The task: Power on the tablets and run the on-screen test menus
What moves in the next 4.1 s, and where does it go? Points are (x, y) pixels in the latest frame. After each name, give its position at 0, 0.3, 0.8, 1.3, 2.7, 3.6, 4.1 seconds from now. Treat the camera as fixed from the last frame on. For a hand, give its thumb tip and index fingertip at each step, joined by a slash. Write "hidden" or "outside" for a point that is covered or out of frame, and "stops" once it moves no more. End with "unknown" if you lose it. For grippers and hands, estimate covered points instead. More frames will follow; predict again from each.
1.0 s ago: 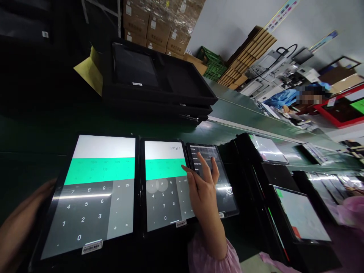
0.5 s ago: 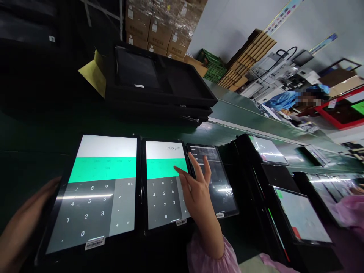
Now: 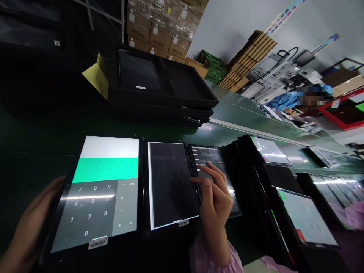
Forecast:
left hand: (53, 181)/(61, 178) (70, 159)/(78, 155) (66, 160)/(82, 156) (68, 159)/(80, 147) (62, 156)/(72, 149) (66, 156)/(79, 152) (85, 152)/(81, 141)
right hand: (205, 179)/(189, 178) (155, 186)/(144, 184) (130, 181)/(123, 172) (134, 180)/(127, 172) (124, 186)/(117, 175) (159, 171)/(155, 163) (201, 177)/(193, 165)

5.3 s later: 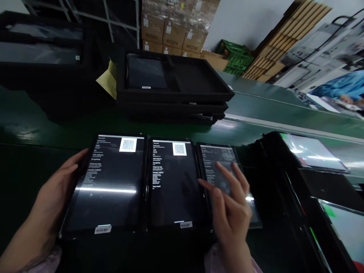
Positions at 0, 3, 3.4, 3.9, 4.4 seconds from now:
right hand: (213, 188)/(199, 180) (221, 160)/(213, 153) (194, 164)/(184, 154) (184, 162)/(176, 152) (173, 170)/(164, 165)

